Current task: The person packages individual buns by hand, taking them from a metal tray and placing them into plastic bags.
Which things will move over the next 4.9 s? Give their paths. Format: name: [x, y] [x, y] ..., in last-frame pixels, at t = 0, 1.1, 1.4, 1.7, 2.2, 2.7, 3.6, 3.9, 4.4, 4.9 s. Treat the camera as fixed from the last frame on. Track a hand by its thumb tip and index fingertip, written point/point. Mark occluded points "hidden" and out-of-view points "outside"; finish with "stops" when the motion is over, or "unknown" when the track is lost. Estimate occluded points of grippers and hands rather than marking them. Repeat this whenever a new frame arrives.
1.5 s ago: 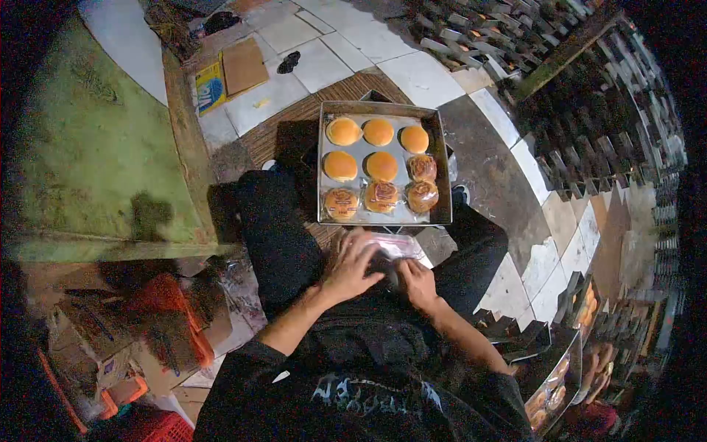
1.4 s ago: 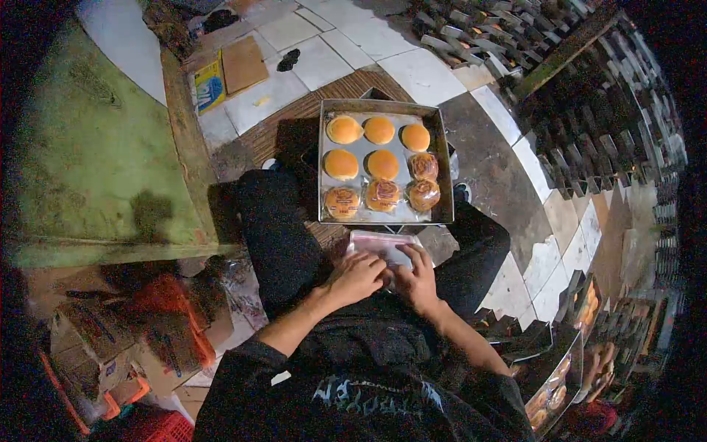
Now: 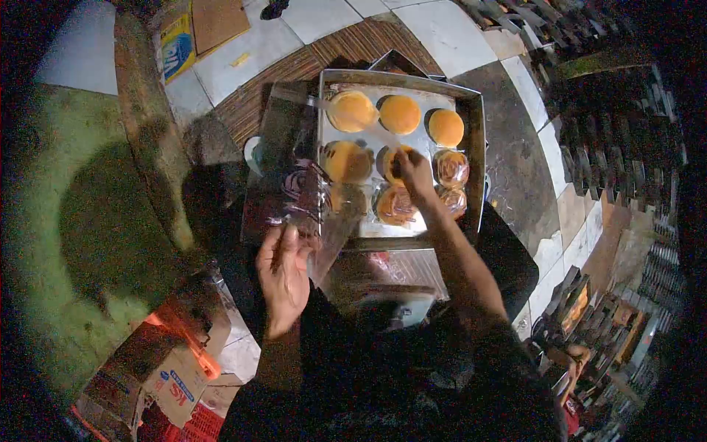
round golden bun: [347, 161] [450, 319] [453, 335] [468, 320] [457, 346] [415, 384] [379, 345] [384, 337] [378, 310] [341, 329]
clear printed plastic bag: [289, 177] [392, 321] [393, 345] [396, 345] [421, 354] [411, 358] [380, 349] [381, 345] [378, 315] [341, 340]
left hand: [287, 236]/[291, 226] [384, 319]/[383, 307] [374, 336]/[374, 329] [343, 338]/[346, 329] [383, 369]/[391, 344] [408, 403]/[378, 336] [320, 352]/[382, 321] [333, 312]/[392, 301] [324, 285]/[369, 268] [292, 359]/[324, 304]
right hand: [391, 156]/[392, 161] [462, 327]/[474, 296] [461, 347]/[468, 310] [490, 345]/[480, 304] [464, 367]/[471, 326] [395, 425]/[423, 391] [373, 419]/[377, 391] [371, 412]/[372, 404] [370, 394]/[363, 387] [384, 383]/[387, 378]

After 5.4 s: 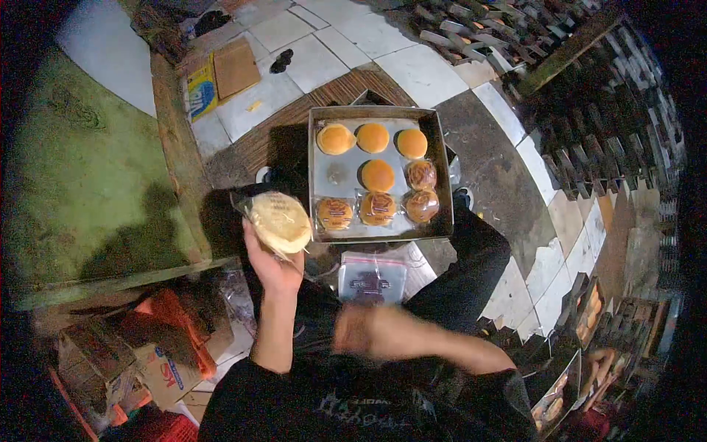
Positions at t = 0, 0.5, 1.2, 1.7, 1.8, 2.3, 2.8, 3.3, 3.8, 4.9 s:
round golden bun: [279, 222] [295, 230] [294, 244] [283, 240] [302, 247] [297, 249] [266, 237] [284, 253] [272, 242] [307, 325]
clear printed plastic bag: [276, 224] [295, 233] [295, 255] [286, 248] [302, 258] [298, 258] [265, 241] [279, 266] [274, 248] [306, 318]
left hand: [245, 223]/[270, 202] [256, 227]/[280, 205] [251, 241]/[276, 214] [244, 230]/[270, 209] [259, 236]/[285, 214] [259, 238]/[284, 221] [219, 238]/[243, 209] [229, 254]/[261, 221] [222, 242]/[253, 215] [289, 300]/[290, 300]
right hand: [349, 342]/[342, 330] [350, 292]/[347, 281] [357, 310]/[354, 297] [357, 310]/[360, 300] [350, 315]/[350, 304] [361, 313]/[353, 302] [378, 305]/[386, 279] [346, 321]/[348, 308] [370, 398]/[365, 385] [338, 295]/[338, 287]

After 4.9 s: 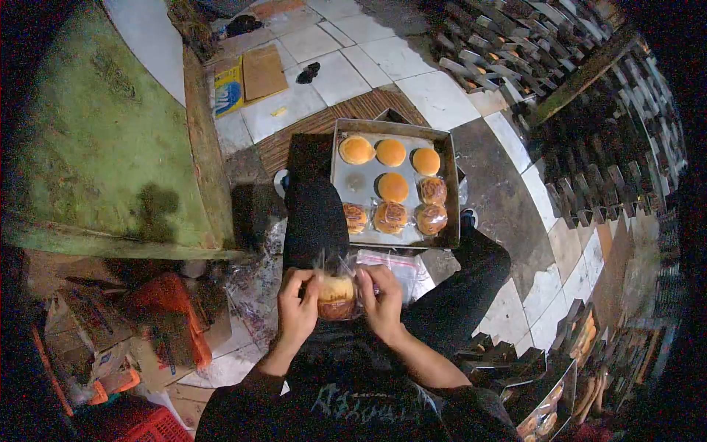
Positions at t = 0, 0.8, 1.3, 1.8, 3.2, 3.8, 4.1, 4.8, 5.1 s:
round golden bun: [336, 296] [328, 245] [376, 239] [372, 179] [370, 162] stops
clear printed plastic bag: [336, 290] [328, 245] [376, 239] [372, 179] [369, 163] stops
clear printed plastic bag: hidden hidden hidden hidden [391, 278] [392, 271] [396, 271] [401, 211] [335, 122]
left hand: [315, 279]/[314, 279] [292, 265]/[288, 272] [280, 277]/[296, 274] [311, 267]/[316, 264] [388, 279]/[382, 279] [383, 273]/[386, 261] [382, 278]/[385, 271] [372, 217]/[365, 220] [311, 142]/[327, 153]
right hand: [361, 277]/[362, 270] [374, 255]/[379, 264] [385, 256]/[400, 236] [404, 198]/[413, 189] [402, 294]/[409, 285] [405, 283]/[403, 271] [392, 285]/[398, 273] [457, 199]/[451, 206] [420, 196]/[422, 195]

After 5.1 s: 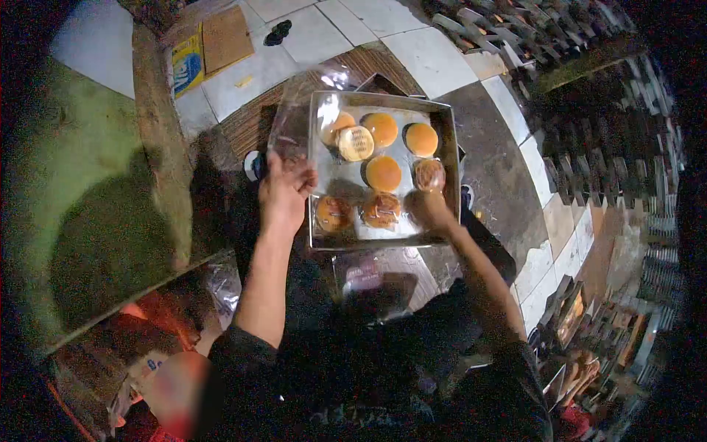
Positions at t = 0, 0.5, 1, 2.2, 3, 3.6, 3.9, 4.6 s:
round golden bun: [383, 173] [379, 172] [463, 171] [461, 313] [364, 283] [326, 295] [274, 274] [348, 331]
clear printed plastic bag: [309, 116] [310, 122] [373, 180] [464, 295] [365, 284] [331, 310] [282, 279] [345, 320]
left hand: [277, 151]/[301, 161] [273, 146]/[294, 147] [331, 173]/[337, 185] [310, 363]/[280, 316] [298, 275]/[354, 255] [262, 295]/[323, 270] [232, 291]/[276, 264] [305, 310]/[329, 301]
right hand: [419, 193]/[421, 190] [376, 160]/[390, 154] [494, 158]/[469, 151] [446, 352]/[466, 320] [366, 357]/[363, 349] [376, 360]/[381, 353] [377, 423]/[374, 412] [383, 323]/[375, 308]

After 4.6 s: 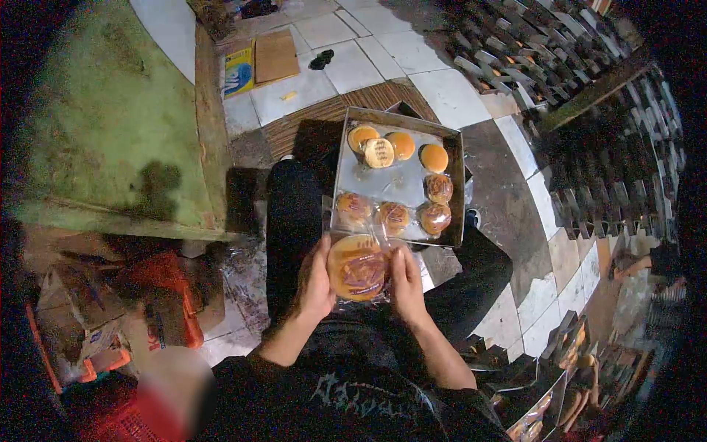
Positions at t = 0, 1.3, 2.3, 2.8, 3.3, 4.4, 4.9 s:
round golden bun: [358, 267] [325, 263] [394, 302] [619, 307] [413, 175] stops
clear printed plastic bag: [357, 256] [325, 263] [396, 301] [619, 307] [413, 175] stops
clear printed plastic bag: hidden hidden [392, 269] [392, 269] [378, 272] [390, 258] [360, 174]
left hand: [325, 239]/[346, 238] [283, 252]/[281, 260] [427, 320]/[432, 300] [364, 251]/[360, 243] [361, 252]/[357, 239] [362, 239]/[364, 243] [339, 174]/[338, 181]
right hand: [389, 255]/[384, 248] [365, 256]/[365, 267] [439, 339]/[444, 313] [608, 305]/[611, 282] [406, 254]/[406, 241] [420, 245]/[417, 244] [404, 140]/[410, 143]

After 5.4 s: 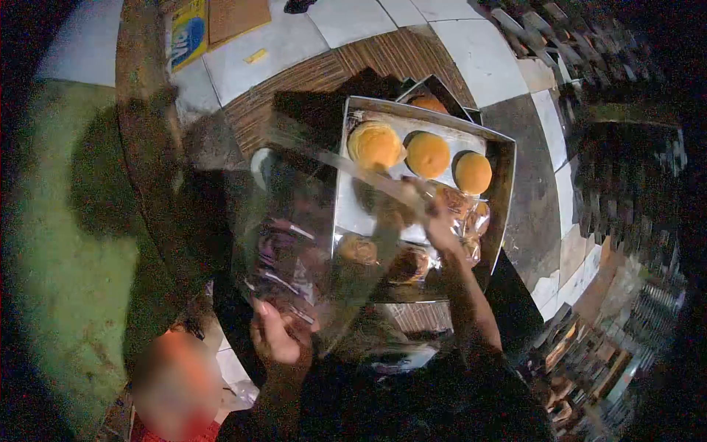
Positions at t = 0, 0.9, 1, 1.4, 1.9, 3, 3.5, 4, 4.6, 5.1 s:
round golden bun: [395, 207] [376, 222] stops
round golden bun: [374, 146] [396, 166] [461, 209] [470, 416] [506, 432] outside [379, 398] outside outside outside
clear printed plastic bag: [395, 207] [377, 221] stops
clear printed plastic bag: [304, 243] [339, 284] [355, 290] [384, 388] [414, 434] outside [376, 374] [359, 428] [366, 428] outside
left hand: [258, 305]/[289, 300] [292, 303]/[310, 296] [304, 302]/[325, 298] [368, 413]/[365, 411] outside outside [335, 380]/[390, 369] outside outside outside
right hand: [406, 210]/[411, 181] [403, 171]/[402, 153] [479, 198]/[468, 171] [475, 414]/[496, 377] [525, 427]/[517, 414] outside outside outside outside outside

